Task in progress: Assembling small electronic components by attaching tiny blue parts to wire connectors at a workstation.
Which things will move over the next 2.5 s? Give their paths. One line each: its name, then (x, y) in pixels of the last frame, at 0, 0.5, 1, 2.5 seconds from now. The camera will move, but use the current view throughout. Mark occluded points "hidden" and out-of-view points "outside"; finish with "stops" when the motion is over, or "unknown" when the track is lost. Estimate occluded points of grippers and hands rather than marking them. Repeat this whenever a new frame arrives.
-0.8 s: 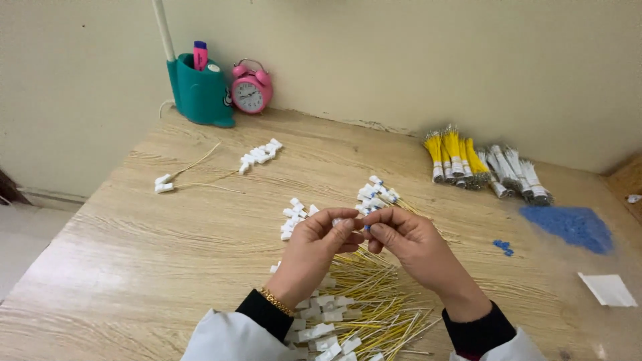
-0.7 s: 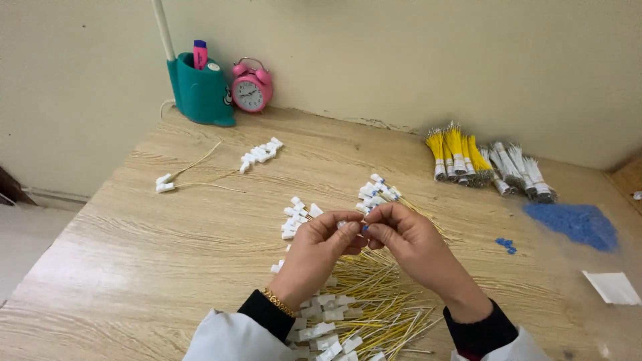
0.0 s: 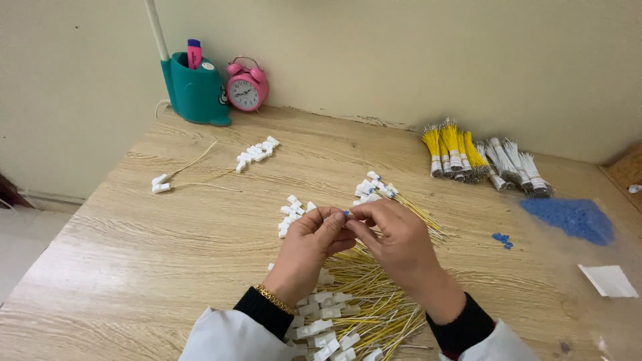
tiny blue clip: (346, 214) (348, 221) (354, 225) (356, 222)

